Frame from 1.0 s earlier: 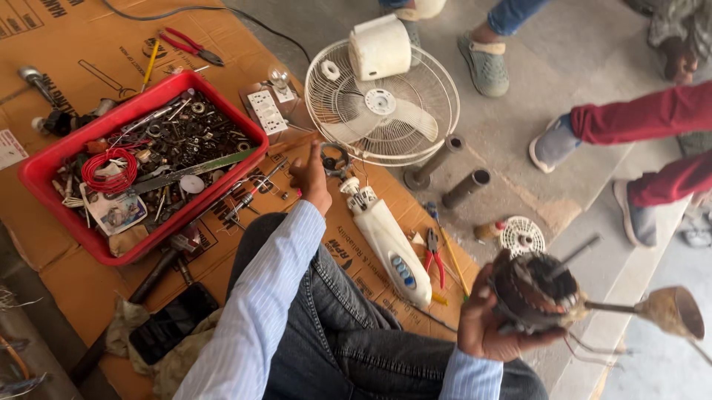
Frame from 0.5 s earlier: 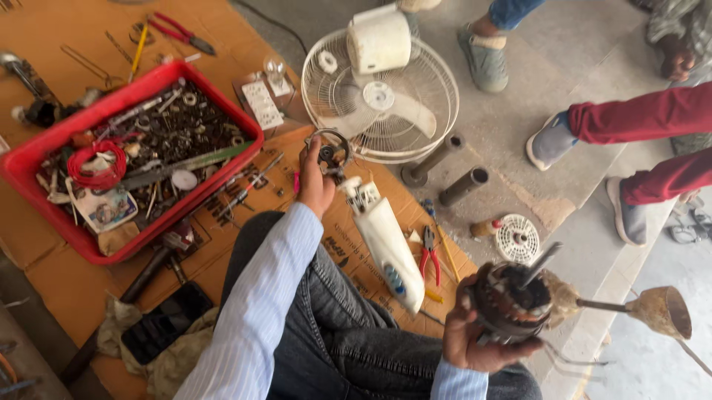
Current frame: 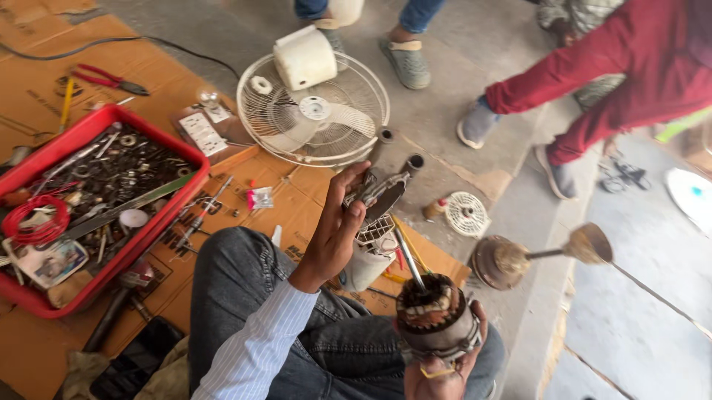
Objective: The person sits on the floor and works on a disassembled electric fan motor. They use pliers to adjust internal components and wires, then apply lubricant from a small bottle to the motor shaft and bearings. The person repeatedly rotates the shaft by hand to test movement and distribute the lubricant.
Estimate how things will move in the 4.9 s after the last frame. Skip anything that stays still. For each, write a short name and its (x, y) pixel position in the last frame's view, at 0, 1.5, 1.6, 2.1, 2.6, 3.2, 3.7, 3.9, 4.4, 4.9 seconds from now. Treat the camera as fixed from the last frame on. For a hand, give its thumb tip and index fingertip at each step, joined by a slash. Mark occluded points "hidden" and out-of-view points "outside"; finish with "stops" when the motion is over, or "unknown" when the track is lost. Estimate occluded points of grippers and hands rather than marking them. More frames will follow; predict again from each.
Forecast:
fan motor with shaft and wires: (434, 317) (457, 315) (458, 315) (454, 305) (446, 286) (421, 267) (425, 280) (419, 283) (392, 282) (387, 271)
round metal motor end cover: (376, 198) (412, 229) (412, 229) (442, 269) (434, 257) (412, 240) (414, 255) (409, 259) (390, 258) (388, 247)
white plastic fan stand body: (368, 258) (393, 276) (394, 277) hidden hidden hidden hidden hidden hidden hidden
left hand: (355, 200)/(361, 163) (388, 240)/(404, 203) (389, 240)/(404, 203) (416, 269)/(440, 231) (413, 266)/(436, 234) (383, 245)/(407, 216) (412, 321)/(407, 229) (421, 339)/(408, 230) (380, 299)/(396, 231) (364, 281)/(395, 225)
right hand: (431, 358)/(477, 303) (429, 343)/(491, 297) (429, 343)/(491, 296) (417, 331)/(484, 281) (409, 313)/(479, 265) (388, 304)/(465, 265) (387, 319)/(467, 283) (379, 319)/(460, 288) (352, 333)/(435, 307) (390, 333)/(421, 247)

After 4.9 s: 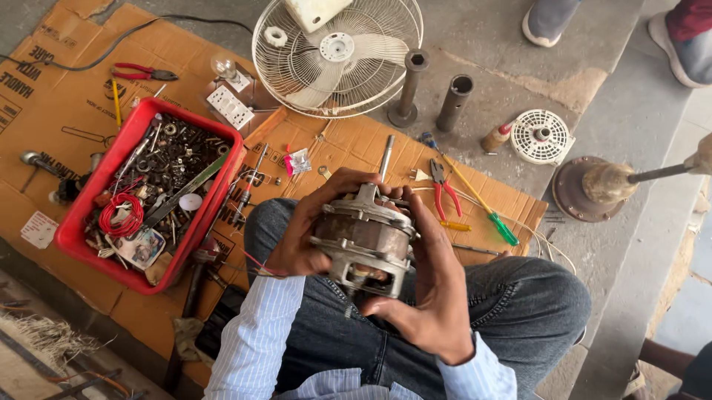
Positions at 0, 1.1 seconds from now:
fan motor with shaft and wires: (365, 242) (367, 175)
round metal motor end cover: (367, 210) (352, 147)
left hand: (321, 266)/(377, 180) (392, 237)/(328, 124)
right hand: (372, 317)/(417, 201) (429, 187)/(402, 136)

